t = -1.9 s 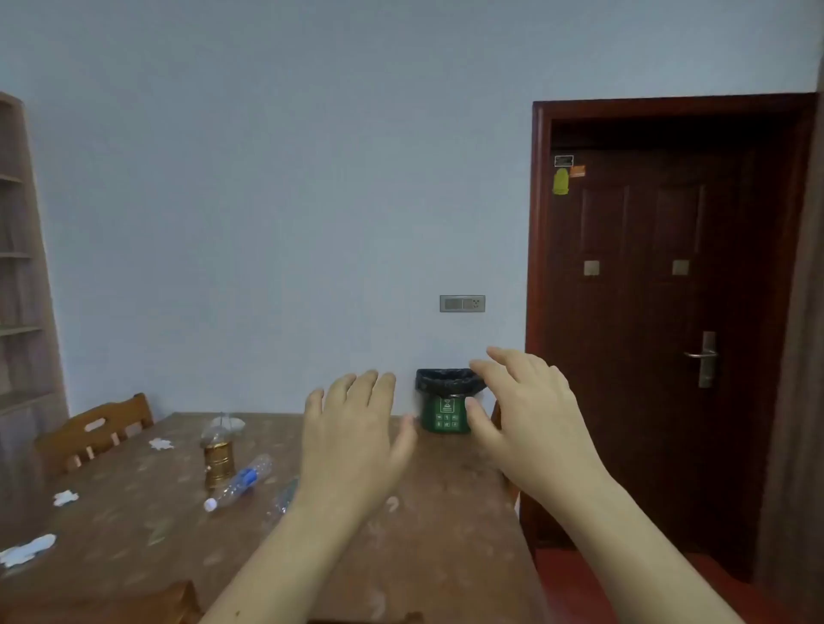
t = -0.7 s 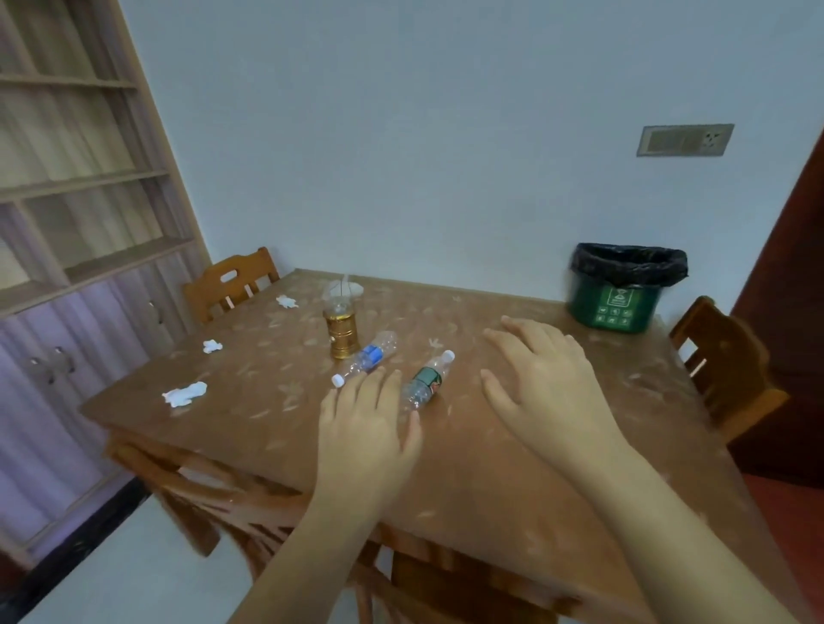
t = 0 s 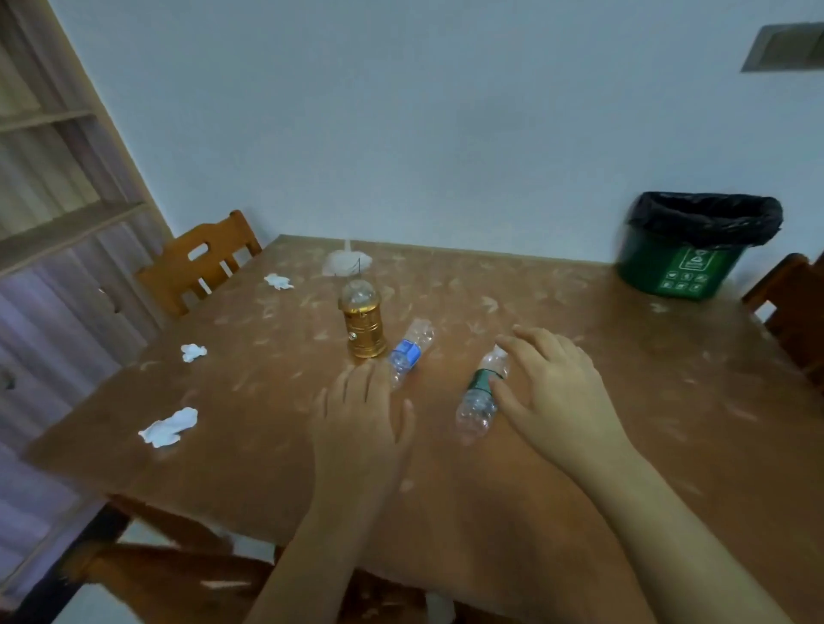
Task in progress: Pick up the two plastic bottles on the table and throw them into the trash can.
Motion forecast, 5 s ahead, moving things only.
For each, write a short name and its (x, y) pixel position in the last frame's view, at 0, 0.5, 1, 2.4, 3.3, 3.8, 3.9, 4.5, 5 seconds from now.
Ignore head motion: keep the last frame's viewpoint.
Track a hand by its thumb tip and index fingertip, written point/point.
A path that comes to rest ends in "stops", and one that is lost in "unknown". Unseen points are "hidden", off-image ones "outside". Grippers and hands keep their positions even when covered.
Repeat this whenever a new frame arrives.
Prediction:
clear plastic bottle with blue label: (407, 352) (407, 352) (407, 352) (401, 359) (441, 352) (657, 448) (769, 505) outside outside
clear plastic bottle with green label: (482, 391) (482, 391) (482, 391) (481, 396) (517, 393) outside outside hidden hidden
left hand: (404, 399)/(383, 373) (397, 369)/(389, 348) (406, 378)/(396, 356) (404, 390)/(380, 364) (423, 409)/(404, 351) (637, 551)/(601, 434) outside/(705, 486) unknown
right hand: (495, 381)/(500, 345) (459, 374)/(470, 349) (472, 387)/(486, 370) (463, 405)/(493, 383) (486, 422)/(531, 371) (754, 615)/outside outside unknown

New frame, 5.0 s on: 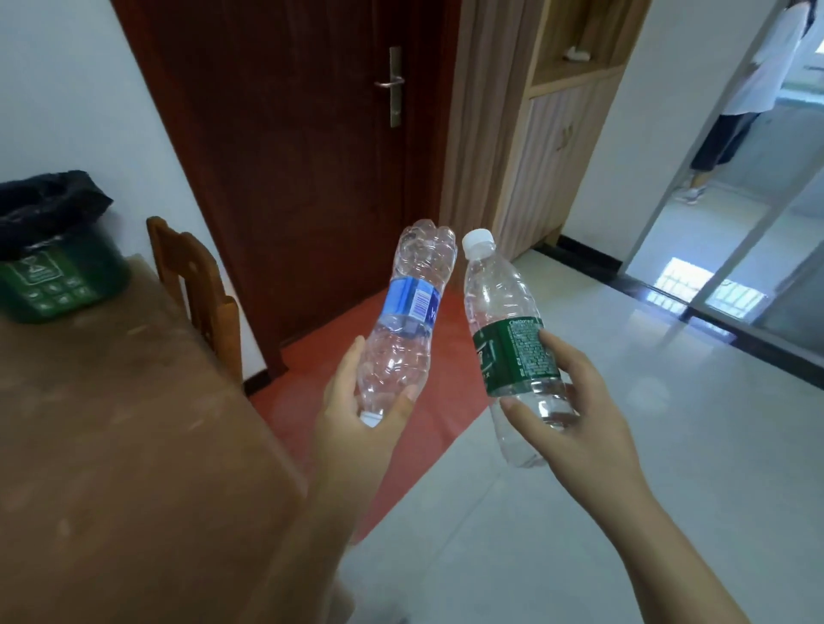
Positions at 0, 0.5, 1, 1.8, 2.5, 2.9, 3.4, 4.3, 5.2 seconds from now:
clear plastic bottle with blue label: (407, 318) (377, 239) (313, 164) (78, 181) outside outside outside (3, 182) (24, 219)
clear plastic bottle with green label: (514, 354) (453, 233) (387, 147) (168, 141) (40, 155) (7, 174) hidden hidden hidden
left hand: (420, 391)/(363, 331) (404, 254)/(366, 239) (358, 164)/(307, 160) (139, 167)/(79, 159) (52, 182)/outside (31, 187)/outside (23, 169)/outside (40, 164)/outside (56, 210)/(11, 214)
right hand: (499, 404)/(535, 333) (452, 261)/(463, 217) (393, 168)/(391, 134) (185, 159)/(164, 128) (66, 166)/(21, 146) (20, 175)/outside (27, 171)/outside (4, 103)/outside (34, 183)/(4, 159)

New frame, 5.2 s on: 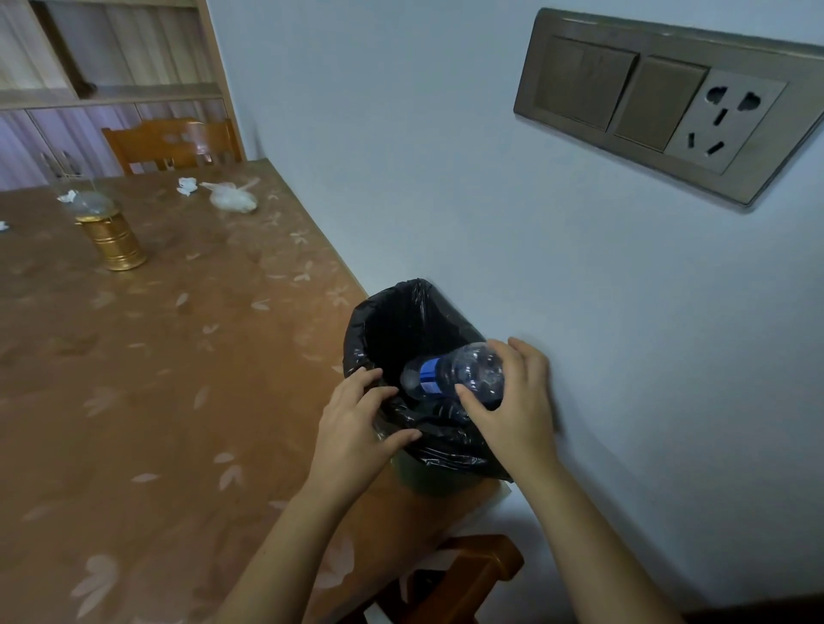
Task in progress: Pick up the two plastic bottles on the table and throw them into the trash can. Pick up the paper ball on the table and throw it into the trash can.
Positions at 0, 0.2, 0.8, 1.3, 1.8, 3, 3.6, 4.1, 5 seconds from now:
clear plastic bottle with blue label: (451, 376) (427, 376) (427, 376) hidden hidden hidden hidden hidden hidden
left hand: (417, 428)/(396, 382) (417, 428)/(395, 381) (284, 535)/(255, 489) outside unknown
right hand: (460, 386)/(486, 342) (459, 395)/(481, 353) (343, 483)/(337, 427) outside unknown

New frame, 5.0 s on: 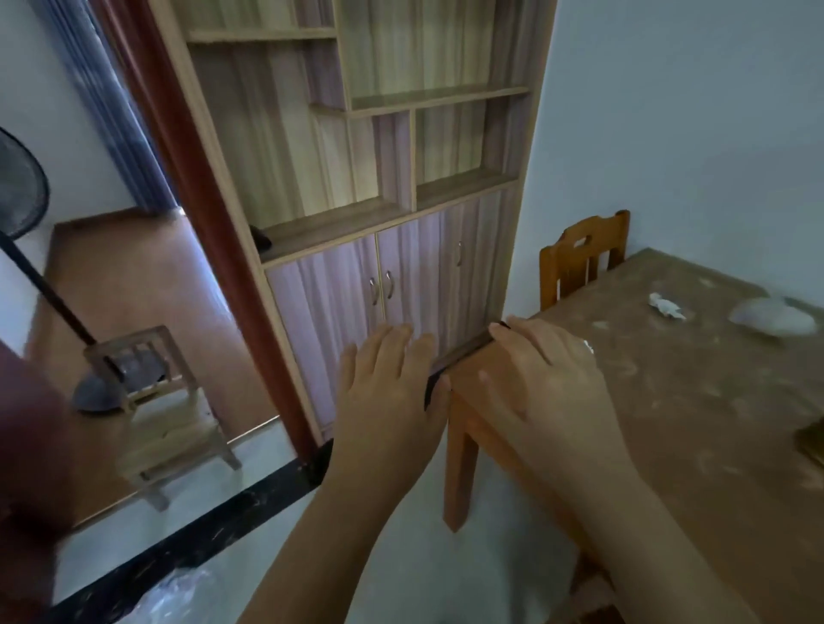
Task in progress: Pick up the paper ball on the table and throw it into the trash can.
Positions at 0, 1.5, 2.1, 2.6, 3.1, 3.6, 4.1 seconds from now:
small crumpled white paper ball: (588, 347) (588, 347) (586, 346) (571, 362) (567, 372) (570, 340) (620, 403)
larger crumpled white paper ball: (575, 424) (575, 424) (575, 424) (571, 423) (570, 422) (576, 391) (607, 466)
left hand: (440, 378)/(425, 341) (564, 341)/(580, 324) (574, 362)/(590, 353) (556, 372)/(569, 370) (559, 379)/(572, 378) (567, 354)/(577, 344) (614, 429)/(627, 408)
right hand: (489, 363)/(497, 329) (590, 366)/(611, 364) (565, 411)/(594, 411) (573, 413)/(585, 425) (575, 417)/(583, 417) (590, 394)/(601, 385) (638, 467)/(657, 473)

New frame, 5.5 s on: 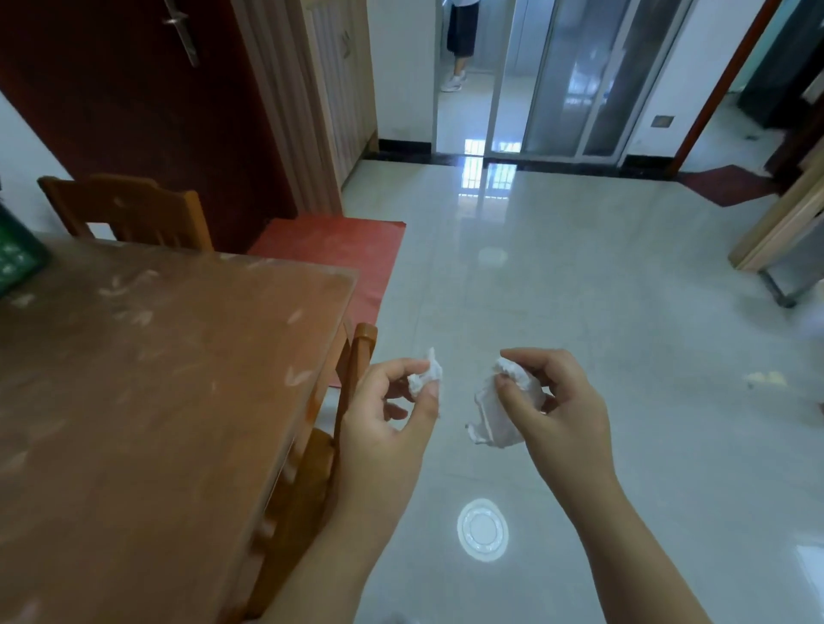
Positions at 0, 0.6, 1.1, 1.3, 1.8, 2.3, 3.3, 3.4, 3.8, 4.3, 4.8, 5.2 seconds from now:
small crumpled white paper ball: (426, 376) (490, 154) (399, 107) (353, 82) (264, 82) (182, 76) outside outside outside hidden hidden hidden
larger crumpled white paper ball: (502, 405) (523, 179) (425, 119) (377, 91) (283, 84) (202, 71) outside outside outside outside outside hidden
left hand: (435, 385)/(431, 369) (496, 156)/(491, 148) (402, 110)/(399, 103) (356, 86)/(354, 77) (267, 78)/(263, 77) (185, 77)/(179, 66) outside outside outside outside outside outside
right hand: (496, 379)/(496, 364) (519, 167)/(524, 147) (419, 110)/(417, 98) (369, 85)/(365, 72) (274, 84)/(269, 68) (190, 71)/(181, 60) outside outside outside outside outside outside

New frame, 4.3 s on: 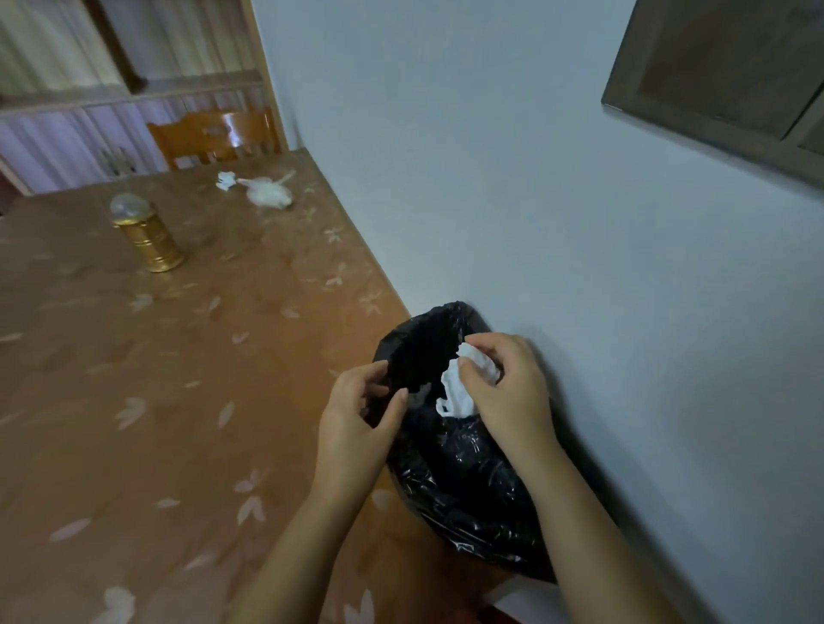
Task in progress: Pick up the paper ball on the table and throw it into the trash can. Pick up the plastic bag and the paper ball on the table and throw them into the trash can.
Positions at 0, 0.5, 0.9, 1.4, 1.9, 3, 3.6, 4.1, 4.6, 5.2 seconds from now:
larger crumpled white paper ball: (463, 382) (413, 400) hidden hidden hidden hidden hidden hidden hidden hidden
left hand: (404, 389)/(393, 358) (385, 406)/(373, 373) (326, 491)/(317, 449) outside unknown
right hand: (462, 360)/(459, 342) (439, 373)/(442, 346) (378, 475)/(388, 428) outside unknown

